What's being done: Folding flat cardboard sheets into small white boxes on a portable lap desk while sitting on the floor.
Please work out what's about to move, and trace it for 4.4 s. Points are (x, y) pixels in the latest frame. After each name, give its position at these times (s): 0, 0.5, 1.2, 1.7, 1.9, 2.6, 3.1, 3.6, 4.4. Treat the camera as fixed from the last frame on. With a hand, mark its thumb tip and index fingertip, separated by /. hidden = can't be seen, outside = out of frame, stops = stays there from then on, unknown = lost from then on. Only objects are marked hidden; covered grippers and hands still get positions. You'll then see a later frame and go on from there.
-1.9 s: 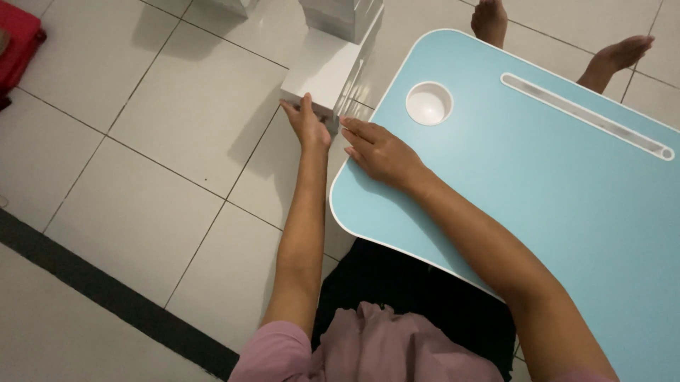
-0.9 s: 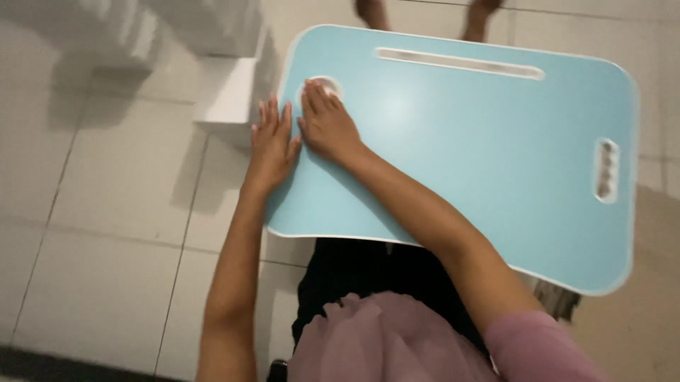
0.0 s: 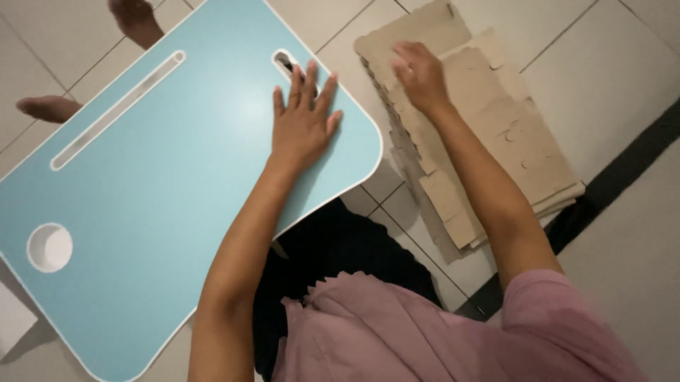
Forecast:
die-cut cardboard box blank, brown inside and white outside: (499, 149) (482, 126) (429, 105) (180, 197) (157, 207) (138, 192) (127, 195) (132, 183) (147, 205)
left hand: (340, 109)/(332, 72) (362, 103)/(353, 75) (361, 118)/(345, 61) (127, 166)/(84, 121) (103, 182)/(54, 159) (241, 254)/(204, 222) (176, 233)/(137, 217) (260, 234)/(213, 196) (204, 276)/(200, 252)
right hand: (397, 60)/(394, 47) (404, 122)/(413, 106) (413, 44)/(409, 42) (160, 155)/(138, 147) (166, 164)/(142, 148) (280, 230)/(224, 192) (252, 143)/(236, 132) (248, 230)/(216, 194) (284, 185)/(263, 187)

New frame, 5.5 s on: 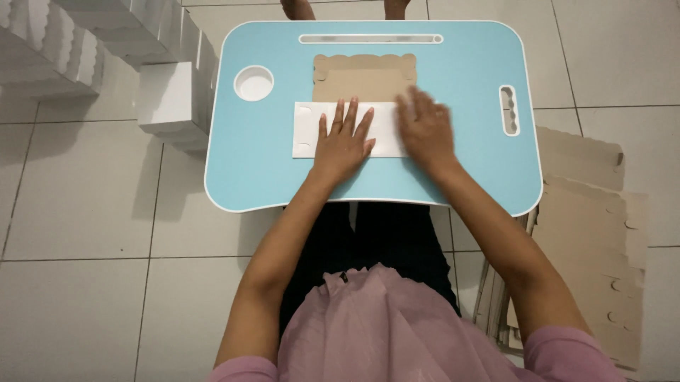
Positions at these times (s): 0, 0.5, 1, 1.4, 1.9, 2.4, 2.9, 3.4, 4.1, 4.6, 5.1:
die-cut cardboard box blank, brown inside and white outside: (365, 110) (367, 109) (366, 115) (366, 114) (367, 113) (368, 115) (365, 114) (370, 98) (376, 121) (376, 125) (375, 119)
left hand: (372, 139)/(370, 112) (377, 142)/(370, 109) (361, 109)/(348, 79) (355, 102)/(343, 76) (354, 99)/(335, 73) (372, 138)/(372, 110) (336, 151)/(327, 103) (325, 132)/(318, 141) (339, 195)/(331, 172) (321, 201)/(315, 167) (314, 188)/(310, 169)
right hand: (399, 110)/(399, 95) (378, 65)/(377, 44) (370, 88)/(368, 73) (351, 96)/(355, 76) (359, 104)/(364, 82) (383, 122)/(393, 98) (397, 136)/(396, 99) (425, 132)/(426, 136) (414, 190)/(416, 163) (439, 197)/(436, 161) (452, 178)/(453, 167)

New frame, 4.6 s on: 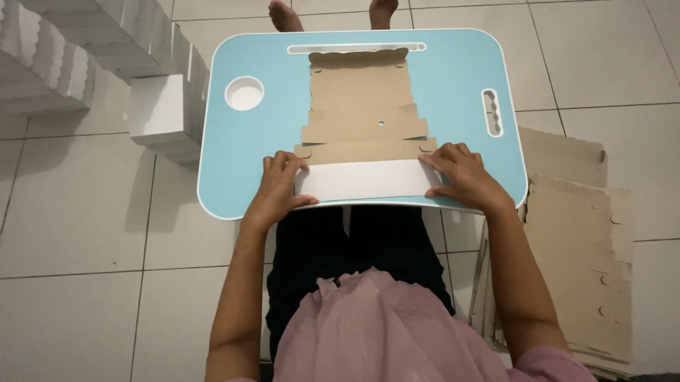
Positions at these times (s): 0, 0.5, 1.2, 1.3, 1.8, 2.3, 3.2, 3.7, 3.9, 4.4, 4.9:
die-cut cardboard box blank, brown inside and white outside: (363, 127) (362, 121) (364, 123) (365, 123) (366, 118) (360, 115) (359, 117) (364, 115) (365, 131) (367, 141) (365, 140)
left hand: (313, 203)/(306, 170) (306, 190)/(301, 171) (344, 210)/(353, 202) (351, 210)/(364, 193) (373, 196)/(384, 179) (378, 201)/(388, 187) (305, 136)/(303, 110) (373, 119)/(364, 97) (371, 138)/(366, 115) (371, 154)/(366, 125) (371, 153)/(367, 123)
right hand: (428, 196)/(423, 161) (439, 176)/(439, 166) (416, 210)/(419, 184) (402, 210)/(397, 185) (465, 156)/(459, 139) (410, 107)/(408, 88) (371, 122)/(389, 98) (371, 120)/(387, 98) (390, 99)/(392, 92) (406, 64)/(405, 56) (365, 67)/(383, 44)

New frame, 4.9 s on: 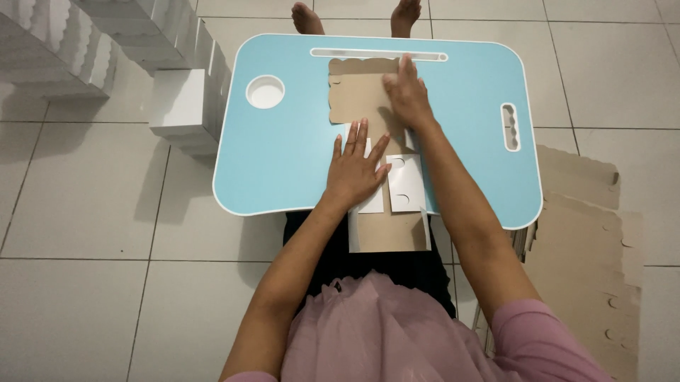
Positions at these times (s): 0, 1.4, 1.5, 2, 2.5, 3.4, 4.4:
die-cut cardboard box blank, brown inside and white outside: (382, 151) (384, 151) (384, 151) (389, 139) (388, 138) (390, 135) (380, 124)
left hand: (387, 164)/(385, 134) (339, 90)/(328, 62) (346, 137)/(341, 108) (383, 174)/(370, 146) (382, 230)/(372, 207) (355, 181)/(348, 180) (398, 188)/(397, 173)
right hand: (387, 78)/(406, 56) (440, 117)/(437, 95) (443, 170)/(439, 137) (390, 188)/(409, 155) (405, 229)/(410, 207) (423, 181)/(429, 184) (416, 180)/(421, 166)

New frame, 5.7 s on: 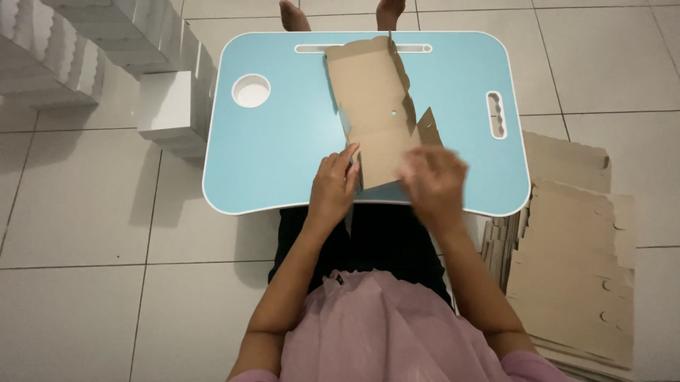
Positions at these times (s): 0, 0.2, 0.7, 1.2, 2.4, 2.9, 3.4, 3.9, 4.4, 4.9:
die-cut cardboard box blank, brown inside and white outside: (378, 117) (385, 117) (389, 117) (385, 116) (377, 104) (371, 104) (379, 98) (382, 103) (390, 101) (393, 103)
left hand: (356, 164)/(357, 141) (356, 174)/(359, 148) (365, 167)/(365, 143) (366, 162)/(359, 145) (402, 117)/(408, 103) (399, 125)/(410, 111) (396, 134)/(406, 124) (340, 124)/(336, 102) (344, 134)/(343, 121) (348, 131)/(339, 120)
right hand: (399, 168)/(405, 155) (367, 190)/(373, 176) (389, 177)/(387, 163) (367, 189)/(360, 177) (431, 120)/(426, 130) (425, 119)/(421, 132) (410, 121)/(419, 114) (422, 112)/(434, 92) (355, 118)/(353, 121) (359, 130)/(352, 119)

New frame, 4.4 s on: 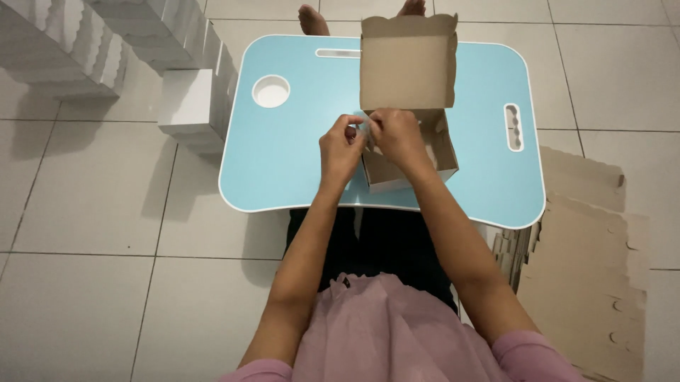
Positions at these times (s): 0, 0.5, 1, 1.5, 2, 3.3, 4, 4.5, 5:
die-cut cardboard box blank, brown inside and white outside: (409, 108) (412, 110) (411, 112) (406, 112) (405, 116) (390, 117) (381, 126) (377, 125) (376, 109)
left hand: (361, 138)/(361, 126) (366, 136)/(357, 124) (369, 134)/(357, 124) (354, 136)/(355, 119) (359, 92)/(362, 88) (420, 77)/(425, 68) (420, 88)/(418, 69) (419, 97)/(419, 78) (417, 106)/(415, 97)
right hand: (373, 124)/(371, 126) (377, 136)/(371, 124) (376, 140)/(369, 131) (375, 152)/(364, 136) (461, 65)/(446, 60) (416, 98)/(431, 69) (433, 85)/(432, 83) (428, 92)/(428, 89) (416, 103)/(419, 97)

